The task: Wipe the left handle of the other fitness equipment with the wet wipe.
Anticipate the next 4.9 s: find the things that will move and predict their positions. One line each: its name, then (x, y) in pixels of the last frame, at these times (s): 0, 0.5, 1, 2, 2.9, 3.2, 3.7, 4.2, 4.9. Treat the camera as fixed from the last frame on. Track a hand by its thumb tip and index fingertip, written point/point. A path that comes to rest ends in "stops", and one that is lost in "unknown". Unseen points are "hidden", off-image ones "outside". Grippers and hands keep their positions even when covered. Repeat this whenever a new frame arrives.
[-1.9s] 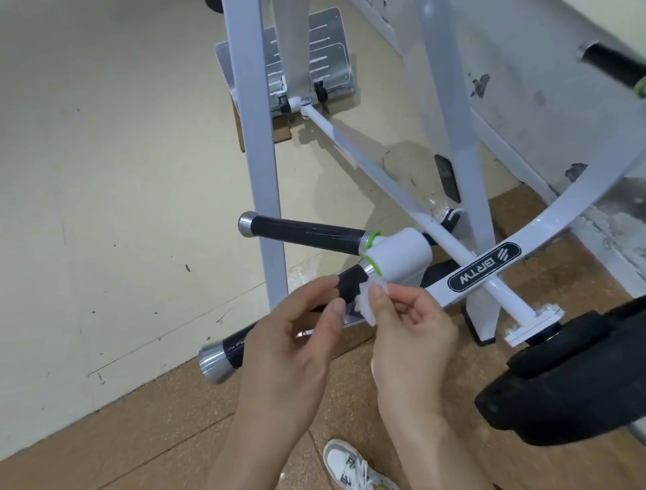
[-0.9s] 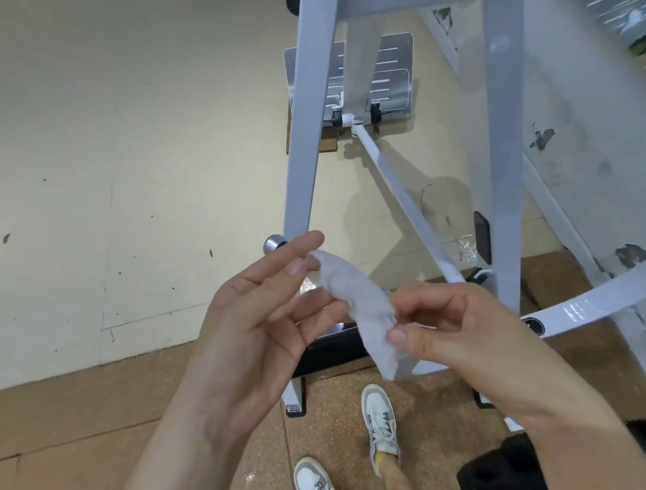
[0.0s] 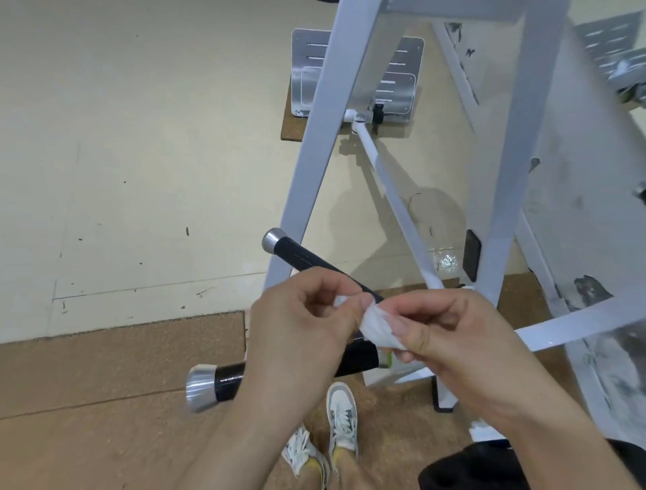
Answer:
white wet wipe: (376, 323) (365, 332) (352, 291) (359, 275) (361, 304) (369, 310) (357, 303) (340, 291) (366, 299)
left hand: (370, 291)/(367, 290) (366, 329)/(376, 326) (325, 303)/(352, 285) (364, 288)/(348, 277) (356, 304)/(350, 298) (356, 303)/(353, 296) (344, 300)/(339, 301) (336, 287)/(329, 290) (359, 293)/(346, 294)
right hand: (381, 329)/(367, 318) (371, 338)/(361, 324) (348, 298)/(344, 293) (367, 262)/(362, 275) (352, 286)/(355, 290) (362, 293)/(370, 296) (354, 303)/(367, 298) (331, 286)/(330, 288) (379, 301)/(384, 294)

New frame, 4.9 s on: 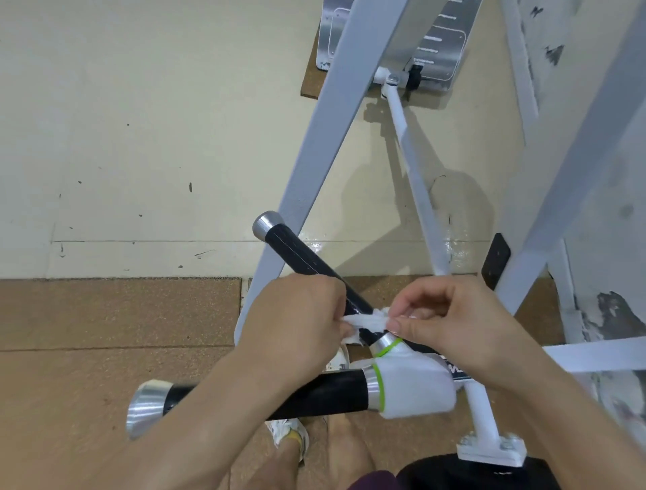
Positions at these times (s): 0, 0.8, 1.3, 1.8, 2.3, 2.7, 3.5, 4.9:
white wet wipe: (365, 322) (392, 317) (337, 283) (348, 290) (333, 287) (324, 274) (300, 276) (269, 257)
left hand: (358, 312)/(342, 311) (398, 302)/(395, 316) (349, 257)/(348, 277) (346, 300)/(362, 277) (322, 289)/(336, 282) (311, 261)/(326, 257) (264, 262)/(272, 248) (228, 253)/(240, 248)
right hand: (381, 327)/(389, 320) (409, 323)/(415, 323) (387, 307)/(372, 292) (362, 286)/(351, 286) (336, 280)/(330, 278) (324, 286)/(320, 274) (308, 266)/(305, 269) (272, 242)/(268, 244)

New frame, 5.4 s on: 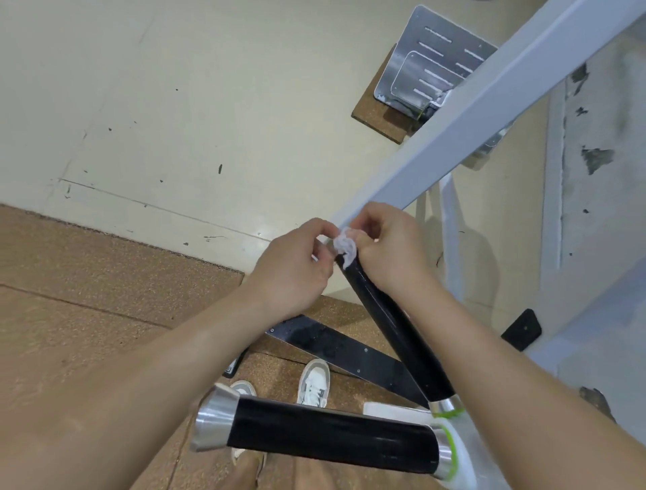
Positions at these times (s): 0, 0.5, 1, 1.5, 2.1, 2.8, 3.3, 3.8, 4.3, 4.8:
white wet wipe: (345, 248) (386, 238) (373, 272) (379, 267) (390, 264) (417, 298) (426, 329) (450, 367) (478, 409) (409, 325)
left hand: (334, 244)/(345, 240) (384, 243)/(391, 237) (357, 245)/(367, 240) (362, 243)/(374, 251) (393, 284)/(397, 277) (405, 294)/(420, 294) (450, 321)/(438, 308) (451, 376)/(450, 373) (501, 418)/(495, 413) (410, 307)/(417, 312)
right hand: (350, 233)/(351, 240) (390, 242)/(387, 230) (374, 272)/(370, 266) (371, 267)/(370, 261) (378, 265)/(380, 258) (406, 303)/(411, 291) (421, 334)/(423, 317) (495, 358)/(488, 357) (500, 369)/(497, 368) (493, 377)/(488, 375)

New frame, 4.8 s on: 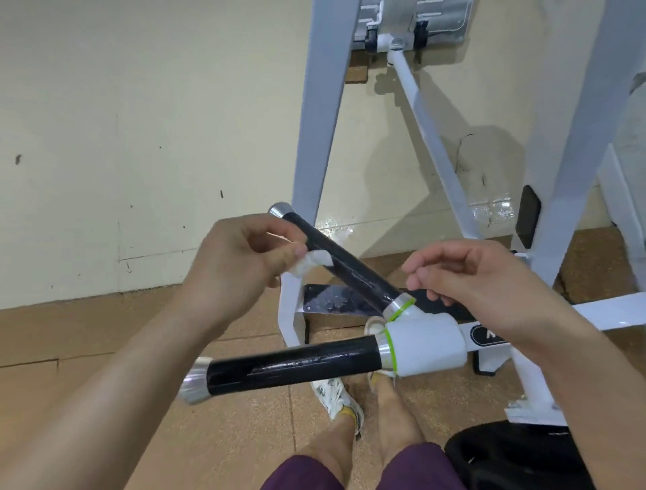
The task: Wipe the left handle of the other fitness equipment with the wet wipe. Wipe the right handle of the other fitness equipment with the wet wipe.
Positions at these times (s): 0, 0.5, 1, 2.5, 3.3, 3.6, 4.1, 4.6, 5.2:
white wet wipe: (311, 262) (282, 232) (294, 243) (396, 294) (428, 303) (397, 311) hidden hidden hidden
left hand: (308, 247)/(311, 248) (285, 231)/(282, 239) (296, 245)/(296, 255) (394, 284)/(381, 298) (428, 291)/(407, 308) (376, 307)/(373, 315) unknown
right hand: (417, 272)/(403, 273) (331, 247)/(315, 230) (350, 257)/(333, 251) (414, 291)/(392, 290) (441, 310)/(406, 290) (439, 349)/(424, 308) unknown

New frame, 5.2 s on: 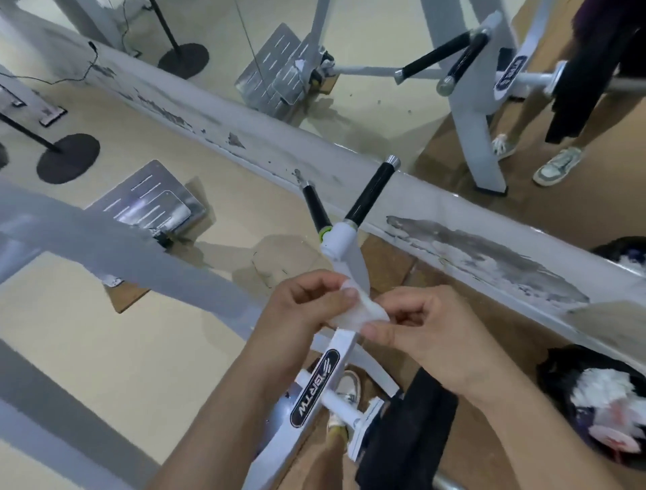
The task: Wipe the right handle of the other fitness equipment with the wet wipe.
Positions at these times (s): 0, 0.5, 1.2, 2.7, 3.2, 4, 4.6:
white wet wipe: (359, 311) (357, 229) (347, 210) (358, 210) (355, 204) (364, 201) (360, 201)
left hand: (360, 296)/(359, 297) (350, 223)/(351, 215) (342, 213)/(345, 205) (351, 205)/(358, 205) (346, 206)/(354, 194) (359, 211)/(360, 199) (357, 212)/(358, 202)
right hand: (355, 326)/(358, 326) (368, 210)/(361, 214) (341, 211)/(342, 210) (365, 211)/(358, 209) (351, 204)/(351, 205) (358, 200)/(355, 199) (354, 197)/(350, 197)

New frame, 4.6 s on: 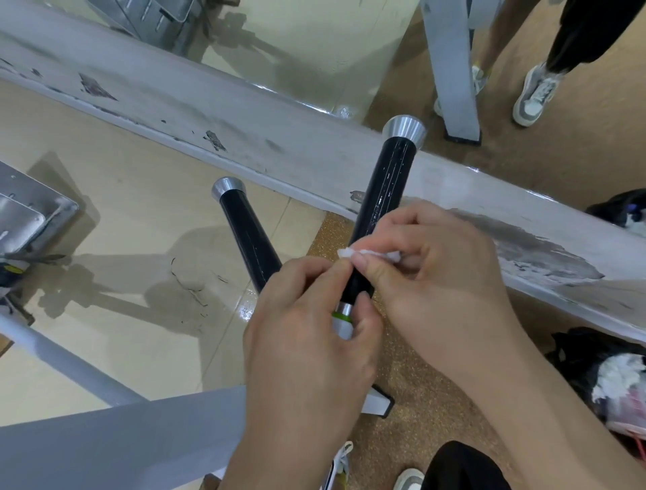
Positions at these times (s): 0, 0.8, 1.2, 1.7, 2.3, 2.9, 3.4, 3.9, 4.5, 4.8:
white wet wipe: (368, 255) (389, 190) (391, 187) (403, 156) (399, 151) (393, 131) (367, 166) (362, 175) (361, 192) (356, 209)
left hand: (366, 289)/(361, 255) (377, 269)/(370, 259) (376, 268)/(366, 264) (378, 267)/(369, 262) (380, 257)/(355, 256) (398, 126)/(386, 130) (368, 159)/(365, 162) (367, 171)/(373, 173) (366, 185)/(372, 194) (356, 206)/(352, 214)
right hand: (351, 244)/(340, 246) (395, 185)/(385, 183) (392, 178)/(386, 173) (392, 148)/(386, 145) (388, 143)/(379, 149) (441, 147)/(434, 108) (421, 183)/(414, 134) (414, 195)/(414, 146) (402, 217)/(409, 174) (401, 228)/(403, 186)

